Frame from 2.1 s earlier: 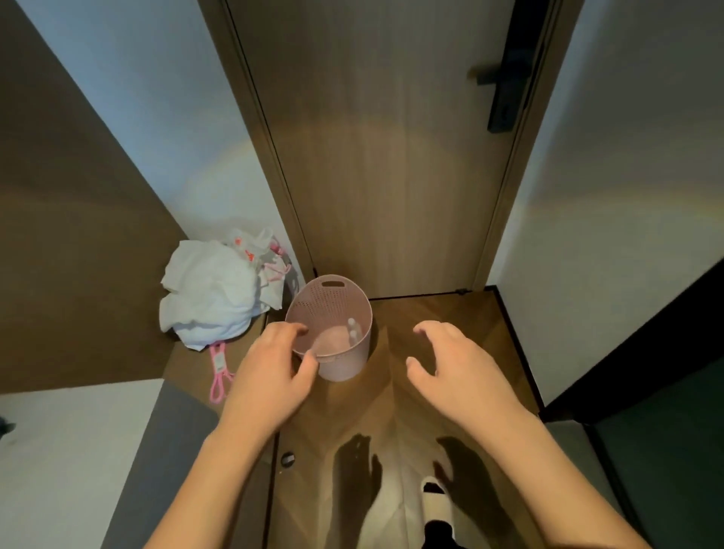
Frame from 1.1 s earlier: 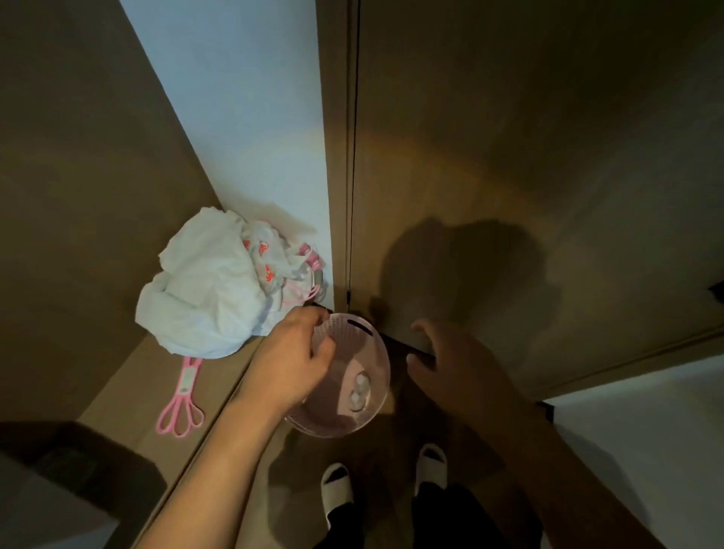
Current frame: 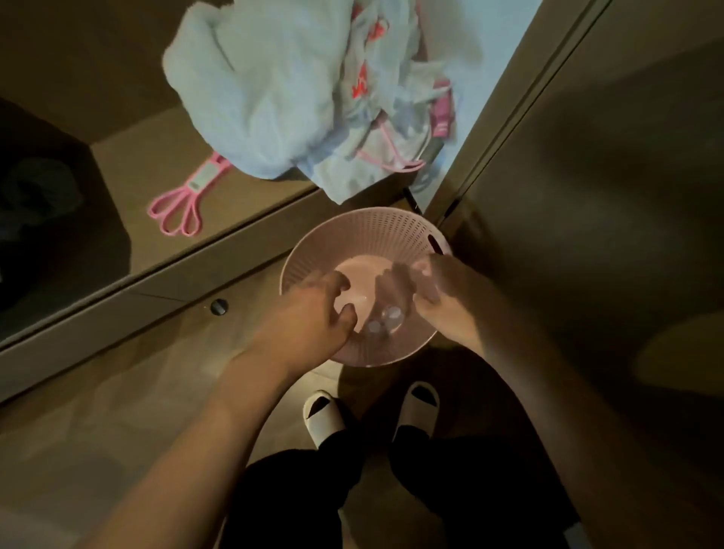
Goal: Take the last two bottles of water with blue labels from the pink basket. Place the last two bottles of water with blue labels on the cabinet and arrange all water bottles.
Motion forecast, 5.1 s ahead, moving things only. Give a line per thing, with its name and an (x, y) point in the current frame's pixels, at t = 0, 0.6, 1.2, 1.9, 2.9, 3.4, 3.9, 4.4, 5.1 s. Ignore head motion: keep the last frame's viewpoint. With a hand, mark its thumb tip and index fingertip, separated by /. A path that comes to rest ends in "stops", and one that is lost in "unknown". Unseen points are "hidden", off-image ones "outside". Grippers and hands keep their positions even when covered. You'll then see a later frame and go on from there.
blue-label water bottle: (376, 329) (376, 329) (377, 331) (372, 330) (355, 314) (358, 291) (286, 168) hidden hidden
clear unlabeled water bottle: (391, 317) (391, 317) (390, 317) (390, 319) (386, 308) (387, 284) (469, 201) hidden hidden
left hand: (353, 303)/(351, 282) (364, 310)/(363, 295) (382, 335)/(369, 324) (377, 329)/(363, 317) (363, 306)/(349, 300) (361, 279)/(341, 288) (251, 38)/(163, 141) unknown
right hand: (412, 292)/(412, 265) (389, 309)/(393, 299) (392, 315)/(393, 302) (386, 312)/(399, 309) (379, 296)/(397, 295) (379, 270)/(396, 270) (444, 113)/(523, 168) unknown

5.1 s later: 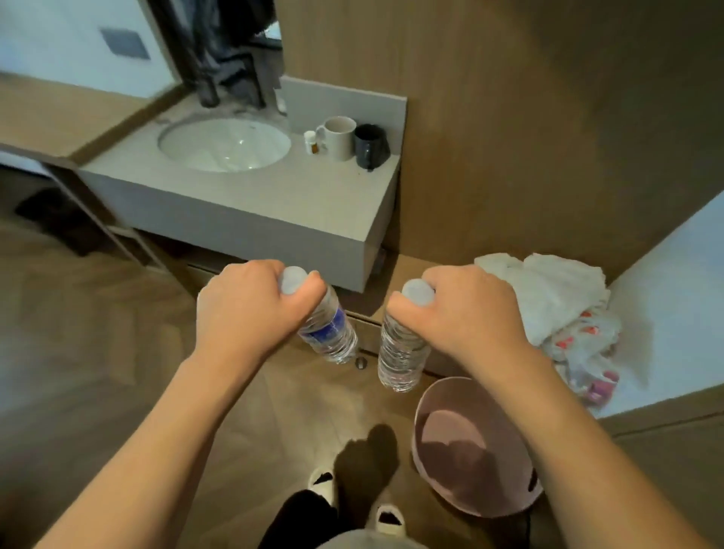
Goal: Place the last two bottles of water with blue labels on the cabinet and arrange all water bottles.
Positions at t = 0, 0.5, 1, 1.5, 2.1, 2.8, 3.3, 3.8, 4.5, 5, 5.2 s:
blue-label water bottle: (322, 323) (51, 333) outside outside outside outside outside outside outside outside outside
clear unlabeled water bottle: (405, 343) (142, 310) outside outside outside outside outside outside outside outside outside
left hand: (314, 267)/(283, 302) outside outside outside outside outside outside outside outside outside outside
right hand: (388, 291)/(426, 310) (78, 267)/(128, 265) outside outside outside outside outside outside outside outside outside

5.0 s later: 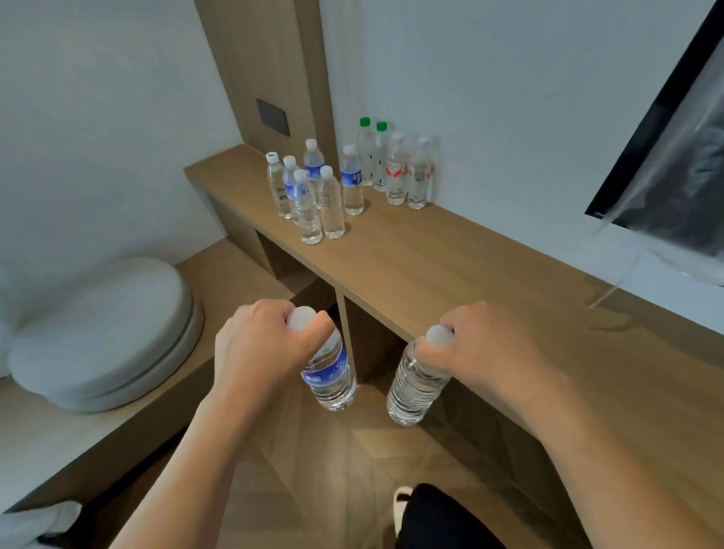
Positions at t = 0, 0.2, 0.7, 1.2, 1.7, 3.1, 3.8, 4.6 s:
blue-label water bottle: (325, 364) (314, 317) (311, 226) (361, 217) (381, 224) stops
clear unlabeled water bottle: (420, 379) (392, 335) (372, 240) (404, 239) (410, 243) (416, 245) stops
left hand: (320, 308)/(297, 342) (306, 260)/(291, 285) (307, 180)/(285, 195) (368, 177)/(349, 183) (391, 190)/(373, 193) (373, 139)/(365, 142) (352, 96)/(354, 94) (369, 127)/(363, 124)
right hand: (417, 344)/(458, 352) (375, 292)/(408, 297) (361, 203)/(382, 213) (399, 199)/(411, 212) (405, 205)/(416, 211) (403, 144)/(423, 142) (380, 113)/(386, 112) (378, 128)/(384, 127)

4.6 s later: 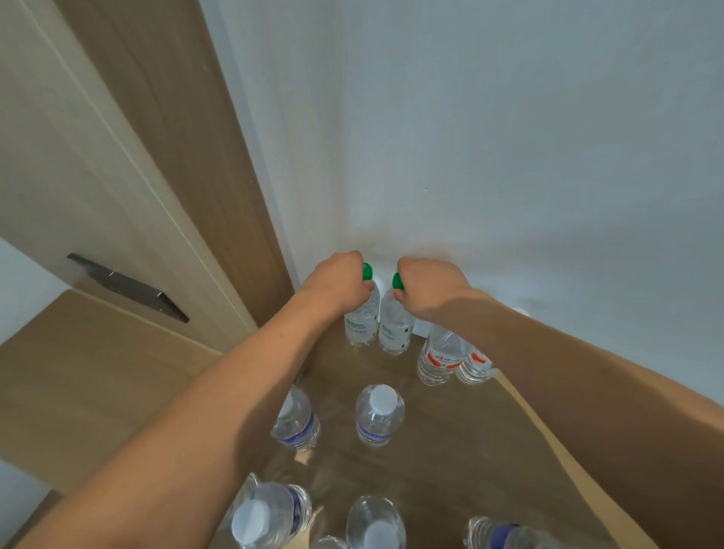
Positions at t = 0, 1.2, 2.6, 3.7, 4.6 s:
green-capped bottle: (362, 310) (359, 295) stops
red-label water bottle: (441, 355) (441, 355) (425, 330) (427, 314) (427, 314)
red-label water bottle: (480, 361) (480, 361) (459, 337) (470, 328) (470, 328)
blue-label water bottle: (295, 421) (295, 421) (295, 421) (293, 429) (348, 343)
blue-label water bottle: (379, 414) (379, 414) (379, 414) (374, 422) (383, 359)
left hand: (370, 279)/(355, 275) (380, 258)/(370, 244) (443, 296)/(433, 281) (298, 412)/(276, 390) (357, 314)/(334, 308)
right hand: (395, 284)/(408, 281) (456, 288)/(456, 262) (476, 311)/(479, 297) (364, 403)/(377, 387) (387, 336)/(392, 325)

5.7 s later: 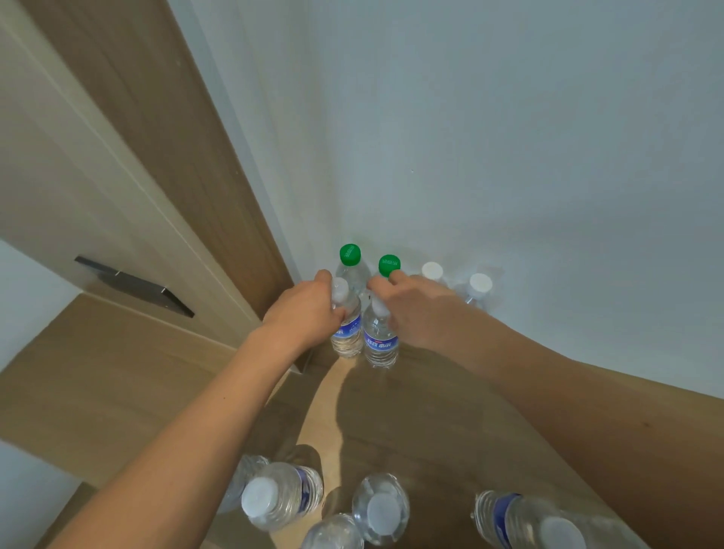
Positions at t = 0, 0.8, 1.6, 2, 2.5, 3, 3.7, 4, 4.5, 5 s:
blue-label water bottle: (523, 522) (523, 522) (518, 525) (511, 504) (487, 408) (460, 360) (459, 356) (462, 352) (467, 345) (467, 345)
blue-label water bottle: (282, 495) (282, 495) (347, 408) (402, 404) (412, 378) (422, 348) (425, 344) (424, 332) stops
bottle with white-and-green cap: (241, 481) (241, 481) (241, 481) (241, 481) (241, 481) (241, 481) (241, 481) (241, 481) (241, 481) (244, 467)
clear unlabeled water bottle: (334, 535) (334, 535) (334, 535) (334, 535) (334, 535) (334, 535) (334, 535) (334, 535) (334, 535) outside
left hand: (344, 306)/(328, 285) (276, 467)/(259, 433) (363, 397)/(333, 387) (428, 386)/(403, 362) (436, 360)/(428, 336) (438, 327)/(435, 307) (436, 319)/(438, 289) (348, 338)/(347, 321) (233, 439)/(216, 406) (224, 467)/(198, 472)
right hand: (398, 309)/(379, 287) (349, 524)/(355, 475) outside/(528, 495) (527, 501)/(509, 462) (504, 379)/(512, 377) (474, 336)/(471, 321) (471, 332)/(472, 304) (424, 344)/(426, 312) outside/(291, 497) outside/(293, 526)

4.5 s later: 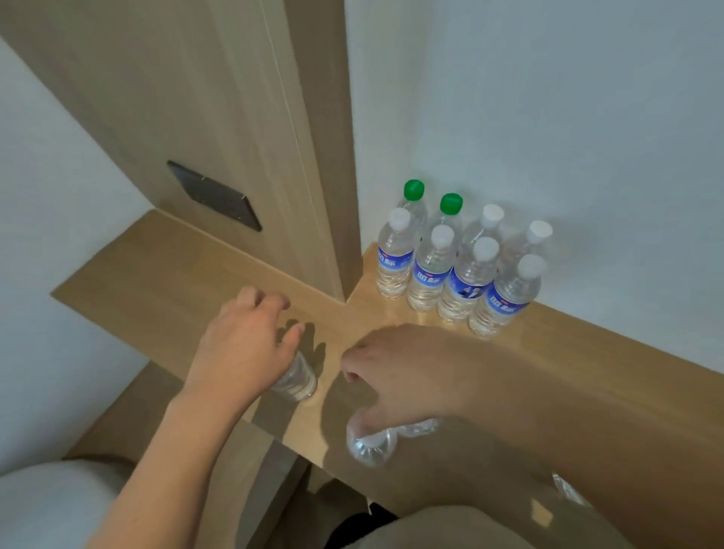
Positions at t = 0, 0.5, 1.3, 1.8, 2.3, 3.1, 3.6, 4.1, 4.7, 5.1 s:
clear unlabeled water bottle: (569, 489) (569, 489) (569, 489) (569, 489) (569, 489) (583, 469) (568, 452) (505, 365) (473, 335) (474, 337)
bottle with white-and-green cap: (293, 374) (291, 369) (360, 296) (383, 291) (377, 292) (360, 277) stops
clear unlabeled water bottle: (371, 439) (363, 438) (409, 297) (419, 300) (416, 287) stops
clear unlabeled water bottle: (416, 426) (416, 426) (416, 426) (416, 426) (416, 426) (429, 420) (437, 418) (468, 350) (464, 313) (462, 315)
left hand: (302, 322)/(287, 296) (289, 347)/(267, 348) (366, 269)/(355, 266) (399, 260)/(389, 258) (393, 270)/(378, 247) (464, 390)/(423, 356) (447, 394)/(436, 383) (482, 319)/(475, 304) (477, 284)/(478, 268) (473, 290)/(472, 273)
right hand: (349, 427)/(351, 371) (362, 437)/(346, 401) (414, 276)/(416, 256) (422, 270)/(429, 253) (443, 288)/(452, 267) (650, 460)/(651, 435) (661, 446)/(648, 415) (565, 338)/(573, 324) (511, 288)/(514, 266) (506, 291)/(517, 284)

